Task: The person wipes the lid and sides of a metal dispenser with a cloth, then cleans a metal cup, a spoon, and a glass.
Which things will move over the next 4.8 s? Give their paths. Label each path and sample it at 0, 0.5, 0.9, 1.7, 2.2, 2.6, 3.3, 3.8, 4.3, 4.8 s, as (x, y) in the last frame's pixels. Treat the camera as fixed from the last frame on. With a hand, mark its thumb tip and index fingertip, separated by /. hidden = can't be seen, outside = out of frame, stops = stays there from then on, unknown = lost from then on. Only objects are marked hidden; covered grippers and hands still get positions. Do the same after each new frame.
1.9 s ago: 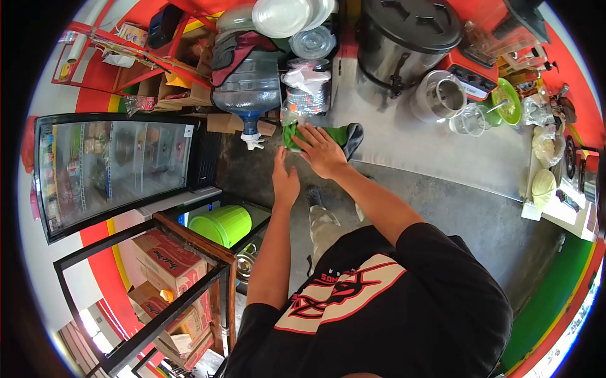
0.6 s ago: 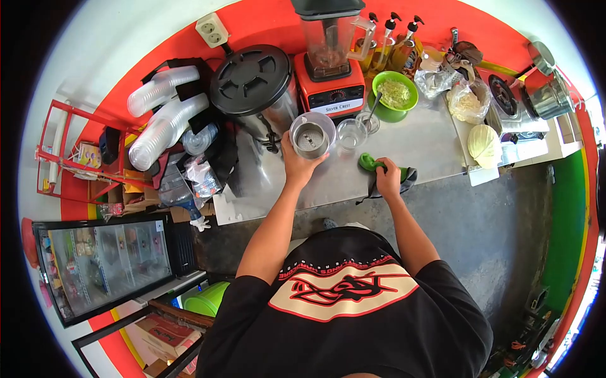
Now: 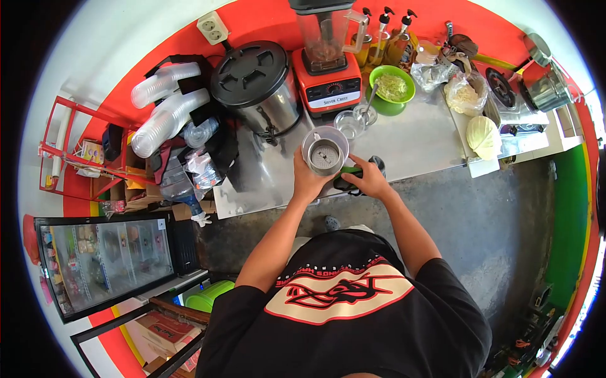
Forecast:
green and gray cloth: (358, 177) (373, 190) (387, 191) (367, 199) (330, 185) (317, 159) (314, 132) (287, 100) (249, 85) (235, 111)
clear plastic pitcher with metal sifter cup inside: (325, 151) (357, 160) (381, 156) (386, 149) stops
metal drink dispenser with black lid: (257, 87) (257, 87) (257, 87) (257, 87) (257, 87) (259, 87) (262, 125) (257, 130) (257, 128) (248, 124)
left hand: (337, 169)/(309, 141) (359, 186)/(331, 149) (380, 177)/(358, 144) (335, 159)/(325, 153) (278, 141)/(258, 131) (280, 142)/(270, 134) (280, 189)/(275, 180) (218, 111)/(213, 103) (220, 105)/(214, 99) (207, 111)/(197, 98)
right hand: (344, 174)/(349, 151) (367, 181)/(376, 160) (388, 175)/(393, 161) (378, 171)/(381, 168) (339, 161)/(328, 161) (332, 137)/(320, 133) (321, 121)/(321, 103) (285, 89)/(291, 60) (248, 96)/(257, 70) (235, 127)/(226, 119)

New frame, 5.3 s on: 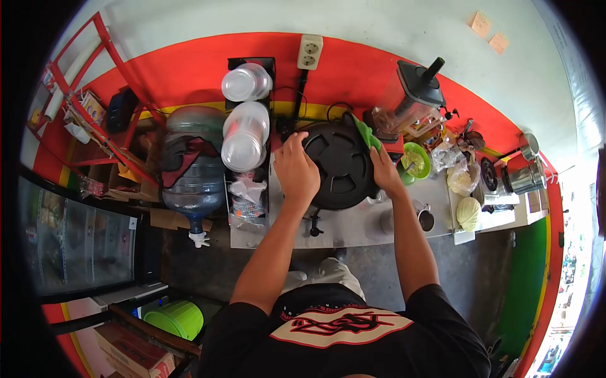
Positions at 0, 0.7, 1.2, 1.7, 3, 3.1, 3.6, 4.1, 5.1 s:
green and gray cloth: (366, 135) (314, 137) (355, 162) (361, 134) (366, 188) (359, 201) (330, 190) (361, 193) (323, 156)
left hand: (302, 147)/(303, 129) (297, 148)/(287, 130) (314, 142)/(296, 131) (315, 143)/(296, 130) (317, 144)/(305, 129) (317, 143)/(304, 128) (314, 147)/(309, 131) (319, 143)/(308, 132) (291, 152)/(286, 131)
right hand: (374, 145)/(371, 135) (306, 145)/(299, 133) (363, 183)/(364, 168) (367, 138)/(363, 129) (367, 185)/(370, 168) (361, 178)/(366, 165) (321, 149)/(324, 140) (373, 197)/(374, 180) (313, 136)/(313, 136)

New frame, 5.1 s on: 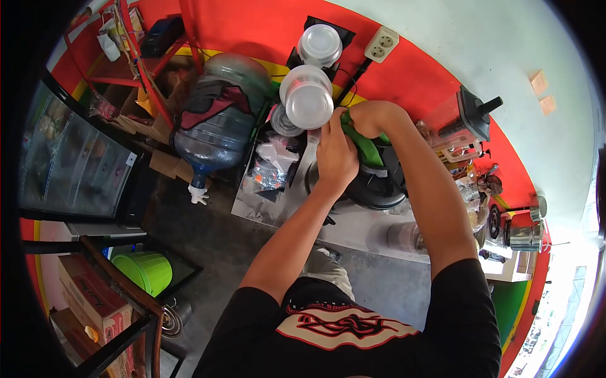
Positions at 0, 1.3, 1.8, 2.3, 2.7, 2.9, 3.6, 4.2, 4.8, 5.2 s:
green and gray cloth: (365, 148) (457, 200) (445, 194) (411, 206) (416, 194) (421, 168) (360, 122) (419, 194) (424, 180) (405, 149)
metal drink dispenser with black lid: (365, 172) (382, 176) (382, 177) (386, 174) (394, 170) (396, 167) (389, 169) (385, 172) (379, 172) (377, 173)
left hand: (342, 131)/(344, 109) (358, 134)/(364, 115) (389, 128)/(383, 116) (375, 120)/(373, 128) (379, 118)/(366, 133) (380, 119)/(367, 133) (376, 115)/(363, 123) (376, 119)/(369, 123) (370, 129)/(373, 120) (368, 128)/(373, 122)
right hand: (363, 125)/(362, 126) (467, 205)/(464, 195) (460, 201)/(457, 185) (420, 200)/(418, 195) (421, 187)/(421, 184) (424, 163)/(423, 160) (369, 123)/(360, 119) (424, 194)/(424, 181) (424, 179)/(437, 166) (393, 155)/(404, 146)

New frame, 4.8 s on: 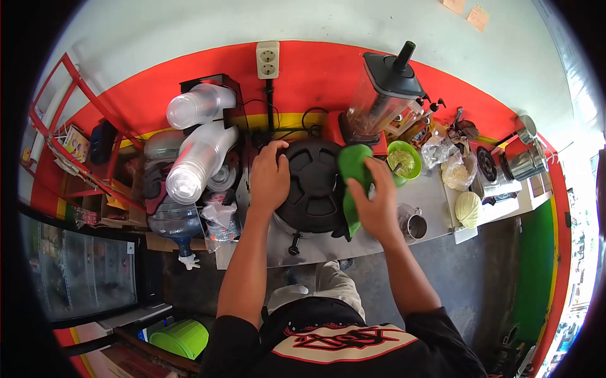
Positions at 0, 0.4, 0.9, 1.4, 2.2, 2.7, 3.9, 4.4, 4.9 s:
green and gray cloth: (353, 180) (324, 155) (332, 151) (324, 148) (323, 181) (308, 167) (318, 129) (292, 163) (308, 189)
left hand: (282, 153)/(282, 142) (280, 153)/(284, 144) (280, 153)/(284, 144) (281, 153)/(285, 142) (282, 152)/(286, 145) (281, 154)/(284, 147) (278, 154)/(278, 148) (272, 150)/(274, 146) (269, 151)/(274, 150)
right hand: (353, 178)/(363, 157) (313, 168)/(323, 152) (326, 156)/(336, 152) (321, 152)/(327, 148) (315, 167)/(313, 159) (296, 163)/(297, 154) (313, 133)/(316, 125) (291, 185)/(288, 170) (286, 205)/(291, 191)

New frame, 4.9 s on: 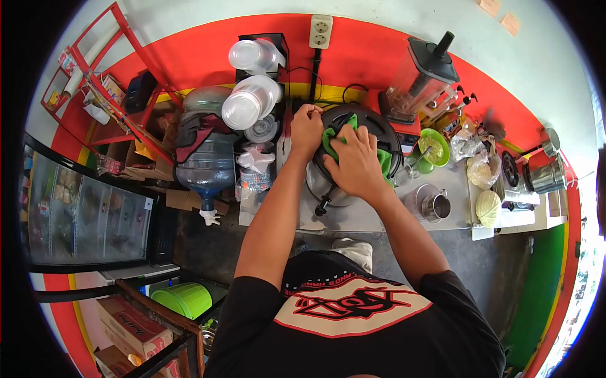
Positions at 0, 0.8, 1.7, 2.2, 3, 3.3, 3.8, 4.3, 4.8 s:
green and gray cloth: (350, 144) (355, 149) (364, 168) (349, 153) (354, 178) (353, 199) (390, 179) (362, 195) (386, 173)
left hand: (314, 109)/(319, 110) (315, 110)/(319, 112) (316, 111)/(320, 112) (328, 109)/(322, 112) stops
right hand: (328, 155)/(333, 144) (338, 138)/(343, 125) (359, 181)/(356, 153) (325, 160)/(336, 148) (355, 188)/(351, 164) (362, 181)/(359, 174) (393, 159)/(391, 153) (367, 164)/(375, 162) (384, 168)/(392, 165)

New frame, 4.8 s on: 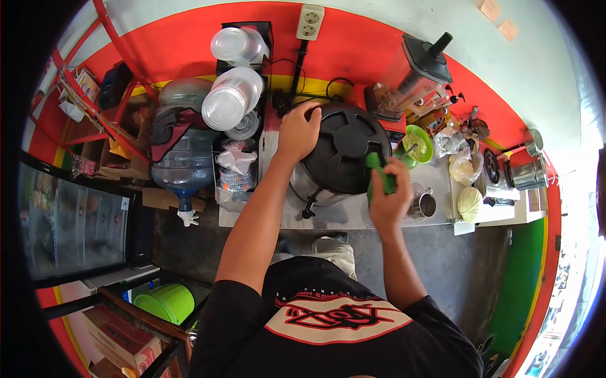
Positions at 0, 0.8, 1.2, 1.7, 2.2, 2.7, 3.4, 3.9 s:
green and gray cloth: (377, 175) (373, 181) (374, 177) (374, 169) (352, 177) (347, 184) (350, 185) (350, 179)
metal drink dispenser with black lid: (341, 154) (338, 152) (336, 154) (337, 152) (332, 156) (329, 152) stops
left hand: (317, 106)/(314, 101) (328, 113)/(320, 108) (324, 113)/(316, 106) (328, 117)/(311, 109) (314, 118)/(300, 111) (310, 115)/(294, 109) stops
right hand: (375, 170)/(383, 168) (389, 127)/(392, 121) (355, 187)/(384, 162) (384, 149)/(368, 142) (358, 157)/(351, 148) (355, 154)/(341, 152) (349, 179)/(354, 168) (369, 141)/(349, 147)

